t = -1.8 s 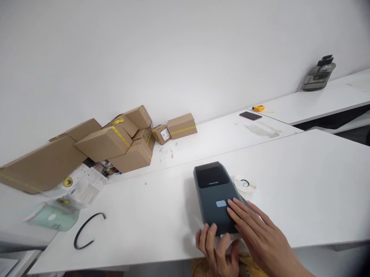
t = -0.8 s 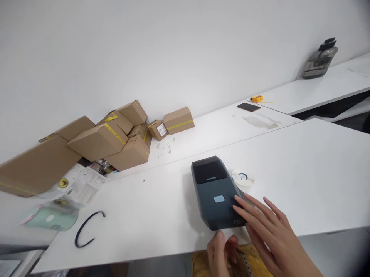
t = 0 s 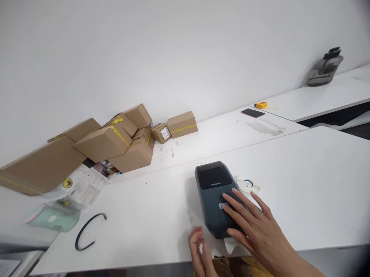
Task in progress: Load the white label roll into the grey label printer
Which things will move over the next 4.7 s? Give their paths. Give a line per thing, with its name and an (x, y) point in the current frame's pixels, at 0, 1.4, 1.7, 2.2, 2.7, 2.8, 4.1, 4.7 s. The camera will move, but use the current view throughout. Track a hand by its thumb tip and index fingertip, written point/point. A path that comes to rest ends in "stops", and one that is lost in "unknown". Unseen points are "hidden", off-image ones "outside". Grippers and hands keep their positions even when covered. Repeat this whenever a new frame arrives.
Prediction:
grey label printer: (219, 199) (218, 192) stops
small white label roll: hidden (218, 196) (218, 196) (218, 194) (246, 163) (237, 164) (231, 165) (231, 165)
large white label roll: (247, 186) (247, 186) (247, 186) (247, 186) (247, 186) (247, 186) (248, 183) (215, 193)
left hand: (203, 242)/(205, 237) (205, 184)/(196, 174) (203, 185)/(193, 173) (200, 185)/(192, 172) (200, 185)/(193, 173) (200, 185)/(193, 173) (200, 185)/(195, 172) (199, 185)/(198, 179)
right hand: (227, 223)/(222, 208) (213, 177)/(209, 181) (219, 191)/(217, 194) (223, 200)/(214, 194) (247, 163)/(245, 159) (236, 164)/(236, 161) (244, 194)/(235, 168) (219, 202)/(208, 186)

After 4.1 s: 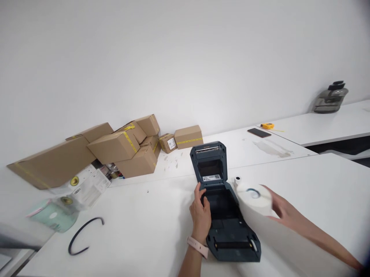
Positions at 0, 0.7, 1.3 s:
large white label roll: (254, 202) (219, 207) (218, 205)
left hand: (204, 198)/(200, 184) (203, 198)/(203, 192) (212, 206)/(205, 191)
right hand: (250, 212)/(241, 185) (222, 219)/(211, 200) (218, 214)/(210, 197)

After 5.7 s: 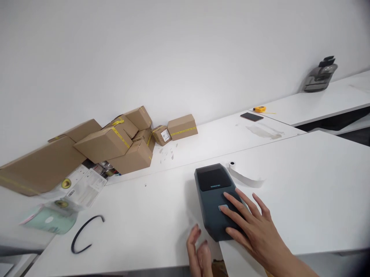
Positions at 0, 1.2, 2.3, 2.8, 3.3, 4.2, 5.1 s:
grey label printer: (219, 202) (219, 200) (216, 192) stops
small white label roll: (232, 166) (232, 166) (232, 166) (232, 166) (232, 166) (232, 167) (216, 196)
large white label roll: hidden hidden (214, 192) (221, 189) (257, 195) (242, 185) (242, 185)
right hand: (226, 223)/(221, 210) (250, 235)/(234, 198) (215, 198)/(205, 185) (234, 201)/(211, 183) (255, 200)/(242, 185) (233, 170)/(228, 165) (217, 199)/(216, 197)

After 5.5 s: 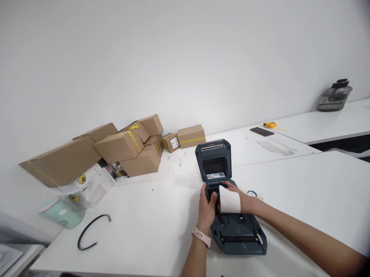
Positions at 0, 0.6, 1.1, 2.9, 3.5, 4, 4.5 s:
grey label printer: (225, 201) (226, 201) (229, 197) (230, 212) (231, 215) (232, 217) (229, 214)
left hand: (214, 191)/(206, 183) (231, 220)/(222, 201) (242, 250)/(254, 253) (222, 222)/(209, 209) (254, 262)/(254, 271) (250, 264)/(254, 270) (246, 266)/(244, 264)
right hand: (222, 204)/(225, 206) (229, 208)/(227, 210) (227, 143)/(221, 138) (254, 226)/(251, 207) unknown

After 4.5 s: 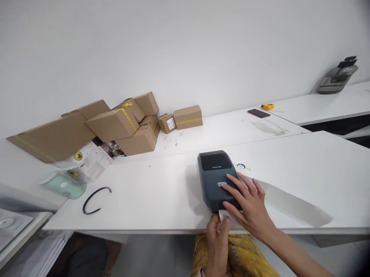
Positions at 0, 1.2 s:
grey label printer: (219, 181) (217, 172)
left hand: (229, 217)/(228, 217) (210, 167)/(201, 158)
right hand: (226, 201)/(222, 187) (241, 118)/(233, 115)

